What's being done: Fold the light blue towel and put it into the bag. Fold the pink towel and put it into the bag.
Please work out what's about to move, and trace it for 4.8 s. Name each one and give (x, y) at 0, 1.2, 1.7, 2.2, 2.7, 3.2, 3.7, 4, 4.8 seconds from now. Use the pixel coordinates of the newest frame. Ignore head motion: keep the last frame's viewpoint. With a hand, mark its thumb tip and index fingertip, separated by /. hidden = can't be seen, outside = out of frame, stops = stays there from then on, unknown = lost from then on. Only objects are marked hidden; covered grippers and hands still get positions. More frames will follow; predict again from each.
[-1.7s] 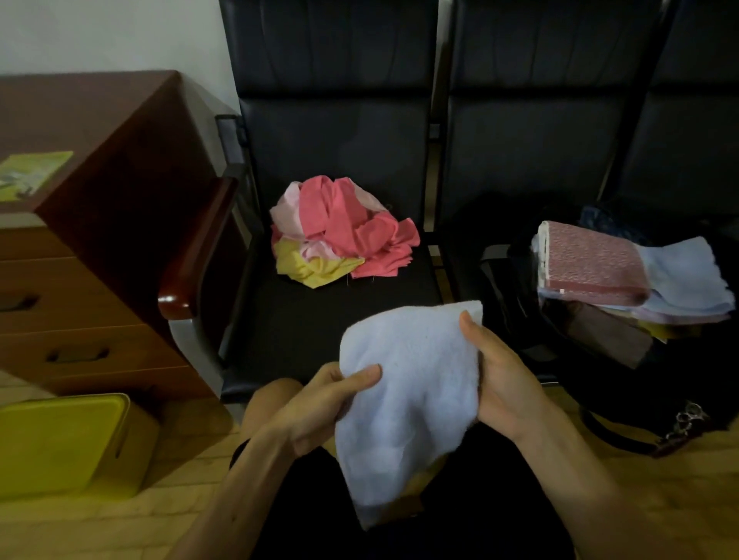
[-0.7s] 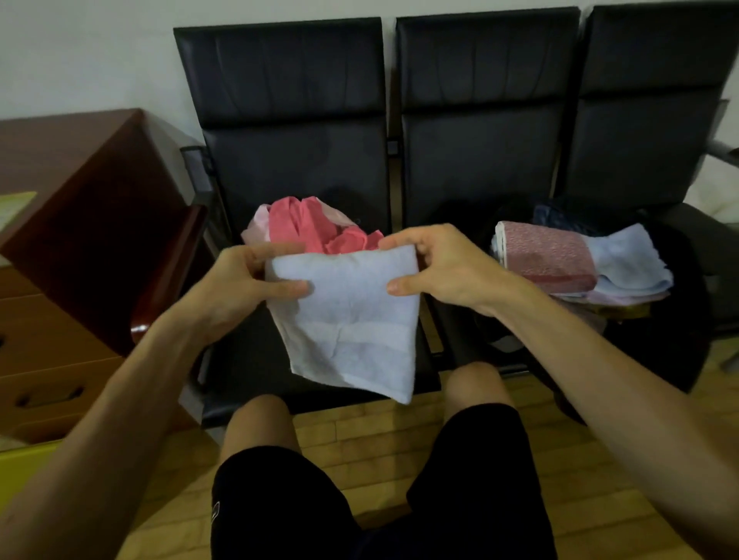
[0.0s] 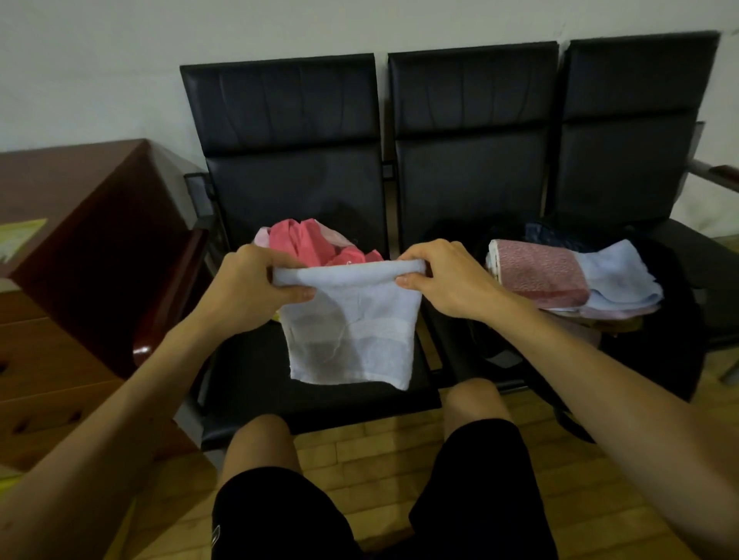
light blue towel: (350, 321) (411, 349) (545, 394) (641, 242) (613, 270) (597, 268) stops
pink towel: (312, 242) (312, 242) (312, 242) (312, 242) (312, 242) (312, 242) (312, 242) (309, 260) (343, 231)
left hand: (308, 289)/(310, 269) (332, 280)/(381, 286) (523, 374)/(510, 365) (609, 248)/(595, 231) (589, 276)/(564, 252) (432, 250)/(430, 242) (330, 265)/(328, 272) (341, 252)/(340, 253) (331, 155)/(331, 162)
right hand: (396, 275)/(392, 268) (427, 323)/(423, 298) (581, 367)/(576, 361) (659, 222)/(662, 217) (630, 258)/(641, 251) (475, 261)/(476, 257) (355, 281)/(355, 281) (354, 262)/(364, 258) (361, 179)/(368, 183)

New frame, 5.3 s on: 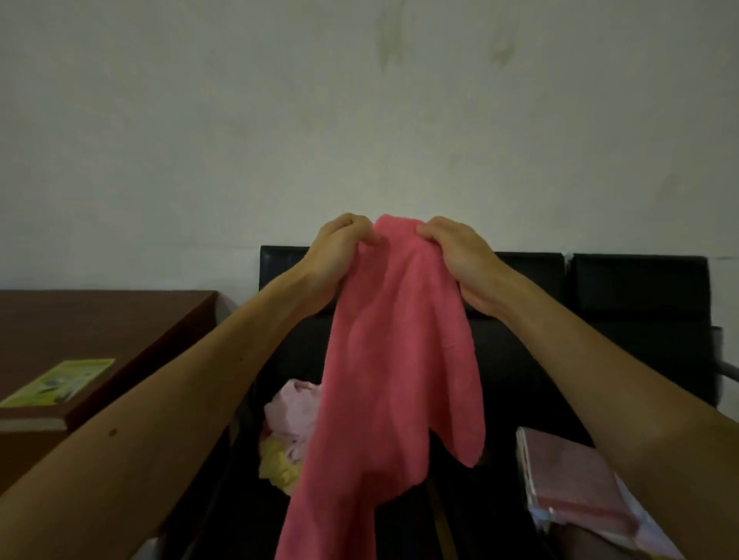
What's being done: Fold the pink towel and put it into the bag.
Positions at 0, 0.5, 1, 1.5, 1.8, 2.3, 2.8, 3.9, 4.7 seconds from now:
pink towel: (387, 375) (412, 423) (408, 427) (424, 513) outside (392, 551) outside outside outside
left hand: (377, 236)/(381, 239) (404, 235)/(416, 226) (381, 294)/(417, 252) (428, 416)/(422, 390) (370, 433)/(365, 440) (272, 521)/(271, 496) outside (283, 550)/(293, 559) (369, 559)/(378, 550)
right hand: (417, 227)/(428, 245) (414, 232)/(414, 247) (447, 329)/(434, 328) (395, 422)/(410, 404) (434, 512)/(448, 502) (533, 459)/(515, 439) (492, 519)/(483, 523) (467, 552)/outside outside/(372, 556)

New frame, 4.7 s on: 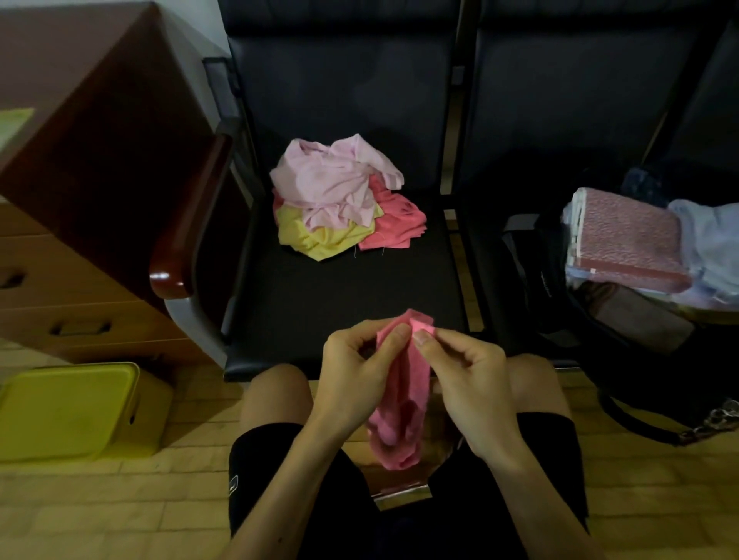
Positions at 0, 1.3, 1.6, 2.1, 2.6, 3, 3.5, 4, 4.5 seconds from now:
pink towel: (402, 387) (401, 320) (401, 326) (415, 350) (402, 351) (379, 358) (421, 364) (431, 335) (427, 359)
left hand: (401, 327)/(410, 318) (354, 245)/(377, 247) (312, 238)/(334, 228) (350, 247)/(365, 257) (383, 241)/(404, 246) (319, 250)/(334, 251) (335, 296)/(358, 297) (386, 369)/(416, 359) (382, 385)/(393, 387)
right hand: (418, 335)/(405, 325) (465, 267)/(445, 258) (473, 235)/(444, 247) (504, 252)/(467, 275) (418, 409)/(414, 366) (422, 370)/(422, 369) (433, 320)/(420, 304) (458, 246)/(434, 248) (466, 257)/(456, 262)

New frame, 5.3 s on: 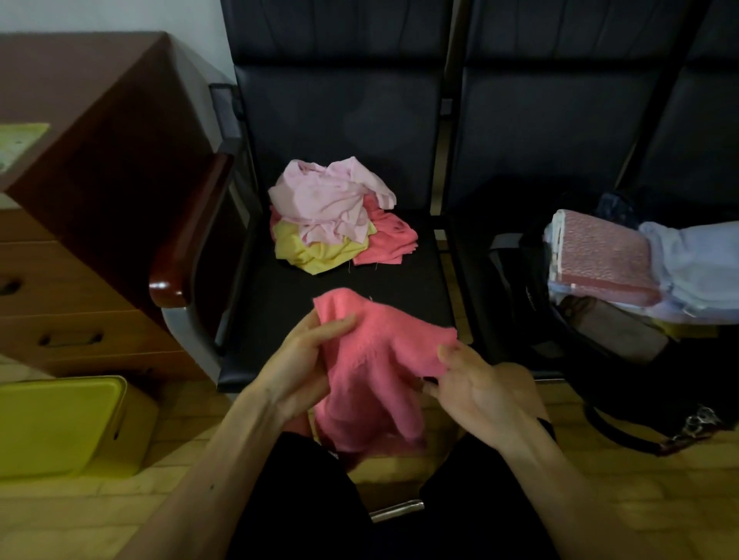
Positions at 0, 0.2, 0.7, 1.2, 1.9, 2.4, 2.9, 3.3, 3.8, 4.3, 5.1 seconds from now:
pink towel: (375, 364) (375, 360) (424, 334) (395, 346) (374, 263) (382, 295) (404, 301) (422, 321) (399, 387) (425, 384) (406, 381)
left hand: (361, 322)/(371, 305) (369, 334)/(365, 293) (371, 291)/(380, 272) (374, 280)/(351, 225) (350, 157)/(343, 137) (335, 203)/(336, 190) (363, 219)/(351, 211) (371, 229)/(368, 243) (361, 237)/(361, 253) (321, 272)/(386, 294) (377, 350)/(399, 357)
right hand: (424, 346)/(398, 336) (413, 346)/(410, 342) (451, 323)/(437, 276) (445, 280)/(461, 254) (455, 214)/(453, 207) (453, 217)/(463, 198) (499, 214)/(493, 207) (514, 236)/(509, 230) (440, 373)/(429, 353) (475, 368)/(431, 312) (473, 329)/(435, 334)

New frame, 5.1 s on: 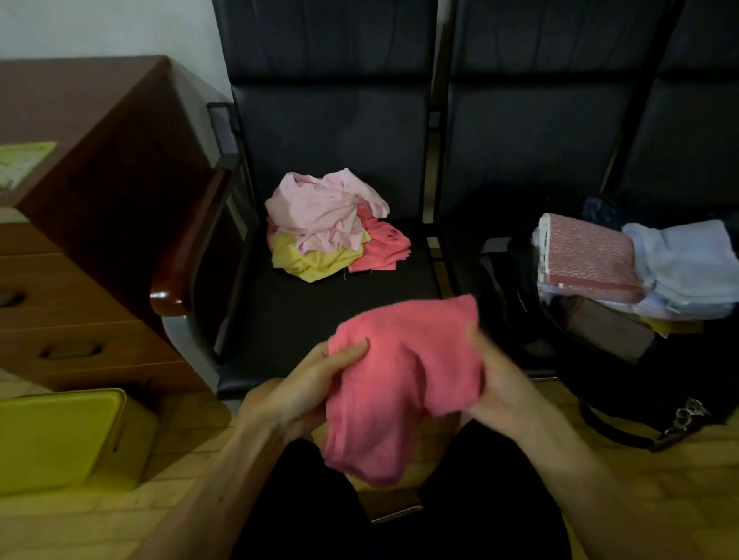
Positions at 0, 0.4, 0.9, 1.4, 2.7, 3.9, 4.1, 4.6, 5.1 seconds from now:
pink towel: (398, 375) (412, 374) (405, 337) (393, 331) (425, 334) (529, 401) (570, 355) (602, 252) (592, 264)
left hand: (370, 346)/(391, 353) (351, 317)/(365, 318) (361, 314)/(345, 277) (342, 286)/(347, 259) (394, 253)/(394, 272) (518, 370)/(508, 351) (563, 323)/(557, 306) (583, 236)/(571, 212) (572, 238)/(557, 228)
right hand: (459, 322)/(425, 331) (452, 324)/(438, 304) (450, 298)/(446, 291) (433, 315)/(431, 260) (467, 358)/(450, 318) (580, 389)/(574, 386) (631, 335)/(613, 338) (642, 230)/(642, 227) (642, 245)/(660, 241)

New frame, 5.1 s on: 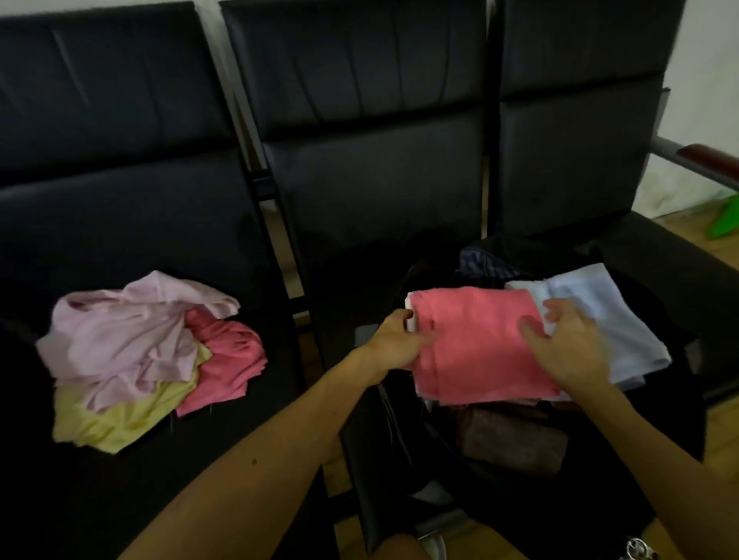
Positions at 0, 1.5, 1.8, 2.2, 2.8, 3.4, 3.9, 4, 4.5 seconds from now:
pink towel: (225, 361) (183, 369) (55, 414) outside hidden hidden hidden hidden outside
left hand: (439, 331)/(424, 312) (187, 409)/(184, 387) (21, 313)/(2, 322) unknown
right hand: (525, 321)/(546, 309) (186, 386)/(194, 396) outside unknown

